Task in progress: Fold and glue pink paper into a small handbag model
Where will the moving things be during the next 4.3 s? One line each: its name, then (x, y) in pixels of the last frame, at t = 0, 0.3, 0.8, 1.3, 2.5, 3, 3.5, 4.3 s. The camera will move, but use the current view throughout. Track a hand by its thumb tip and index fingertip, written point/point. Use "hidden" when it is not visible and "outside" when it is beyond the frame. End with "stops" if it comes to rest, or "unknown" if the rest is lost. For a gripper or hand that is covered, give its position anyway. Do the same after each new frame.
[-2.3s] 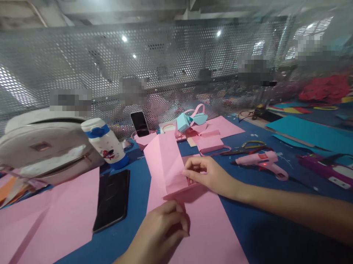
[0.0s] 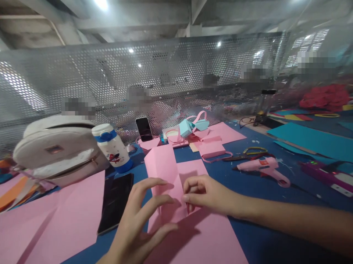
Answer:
folded pink paper: (168, 183) (174, 182) (187, 186) (186, 186) (166, 185) (163, 186) (165, 181) (170, 187)
left hand: (176, 216)/(173, 201) (164, 206)/(169, 194) (171, 212)/(176, 190) (173, 211)/(171, 181) (161, 188)/(146, 166) unknown
right hand: (177, 202)/(186, 201) (180, 201)/(176, 200) (180, 208)/(184, 212) (180, 207)/(184, 212) (187, 203)/(168, 205) (201, 183)/(176, 179) (190, 189)/(182, 190) (186, 192)/(181, 195)

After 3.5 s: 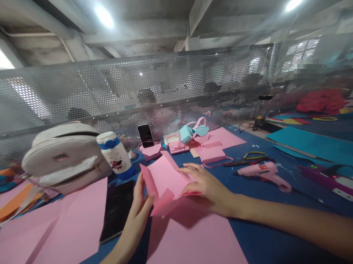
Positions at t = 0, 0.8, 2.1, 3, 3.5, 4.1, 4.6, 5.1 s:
folded pink paper: (167, 187) (172, 193) (174, 192) (170, 183) (164, 178) (165, 179) (168, 177) (168, 177)
pink hot glue gun: (264, 169) (264, 169) (264, 169) (264, 169) (258, 172) (211, 184) (210, 188) (210, 187)
right hand: (191, 194)/(183, 196) (187, 197)/(182, 200) (187, 200)/(188, 202) (263, 195)/(272, 203) (260, 184)/(256, 180) (212, 192)/(208, 202) (210, 194)/(214, 205) (212, 194)/(217, 204)

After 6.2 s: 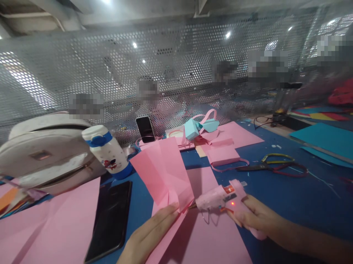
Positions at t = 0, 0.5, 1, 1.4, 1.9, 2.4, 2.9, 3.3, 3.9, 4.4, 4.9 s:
pink hot glue gun: (225, 197) (227, 197) (230, 203) (234, 208) (236, 209) (231, 207) (236, 195) (234, 196) (233, 194) (232, 200) (233, 202)
left hand: (171, 251)/(174, 213) (170, 253)/(173, 213) (173, 255)/(174, 213) (172, 257)/(174, 213) outside/(174, 213) outside/(177, 218) outside/(174, 217) outside/(174, 224) outside/(176, 217) outside/(175, 216) outside/(176, 218)
right hand: (228, 211)/(237, 223) (229, 208)/(230, 216) (232, 215)/(218, 203) (238, 216)/(239, 219) (238, 221)/(240, 222) (238, 223)/(224, 209) (237, 201)/(233, 217) (234, 201)/(232, 217) (232, 199)/(240, 220) (231, 206)/(240, 222) (231, 209)/(241, 225)

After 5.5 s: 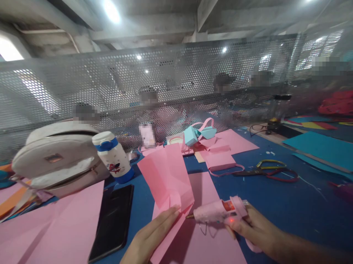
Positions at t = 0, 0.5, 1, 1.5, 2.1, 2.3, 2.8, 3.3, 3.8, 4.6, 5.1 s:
pink hot glue gun: (223, 211) (226, 204) (228, 201) (228, 199) (229, 191) (226, 196) (231, 185) (230, 191) (229, 193) (234, 185) (286, 191)
left hand: (172, 250)/(176, 214) (172, 249)/(175, 214) (176, 255)/(174, 213) (175, 256)/(176, 212) outside/(174, 213) outside/(172, 212) (169, 246)/(173, 214) (172, 250)/(173, 214) (172, 250)/(175, 214) (168, 245)/(174, 216) (165, 241)/(173, 217)
right hand: (224, 220)/(229, 230) (225, 212)/(236, 227) (225, 207)/(239, 224) (225, 206)/(239, 222) (230, 197)/(237, 219) (227, 199)/(234, 221) (234, 188)/(237, 205) (234, 193)/(231, 214) (233, 197)/(232, 219) (237, 183)/(231, 204) (284, 197)/(290, 206)

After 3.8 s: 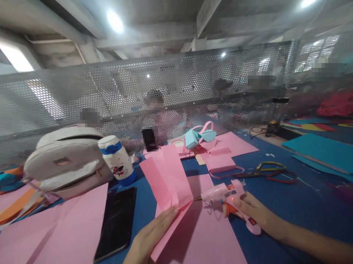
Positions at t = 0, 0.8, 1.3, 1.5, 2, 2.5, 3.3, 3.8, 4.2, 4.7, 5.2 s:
folded pink paper: (170, 190) (169, 190) (170, 192) (170, 192) (170, 192) (170, 193) (184, 224) (182, 211) (184, 211) (186, 212) (187, 214)
pink hot glue gun: (227, 193) (232, 185) (281, 190) (293, 193) (295, 194) stops
left hand: (174, 247)/(176, 212) (171, 243)/(175, 214) (167, 240)/(175, 216) (165, 237)/(176, 216) (168, 239)/(175, 215) (166, 239)/(175, 217) (165, 244)/(181, 240) (153, 209)/(142, 183) (179, 243)/(172, 206) (178, 241)/(179, 211) (179, 244)/(183, 213)
right hand: (231, 196)/(232, 219) (235, 183)/(230, 204) (280, 197)/(287, 205) (290, 197)/(297, 210) (297, 202)/(304, 214) outside/(313, 242) (196, 230)/(196, 233) (188, 215)/(189, 219) (188, 216)/(192, 217) (189, 216)/(193, 219) (189, 217)/(193, 221)

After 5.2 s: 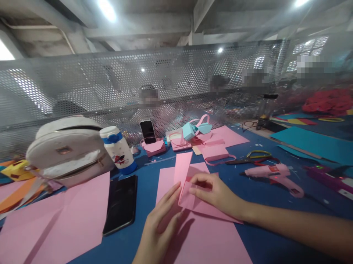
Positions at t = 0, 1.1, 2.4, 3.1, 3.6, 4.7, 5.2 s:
left hand: (180, 211)/(182, 188) (182, 214)/(184, 189) (186, 222)/(182, 192) (187, 222)/(185, 194) (187, 223)/(186, 195) unknown
right hand: (188, 189)/(192, 193) (189, 189)/(192, 192) (187, 196)/(190, 200) (184, 199)/(189, 200) (184, 199)/(187, 199) (186, 196)/(190, 199) (186, 195)/(191, 198)

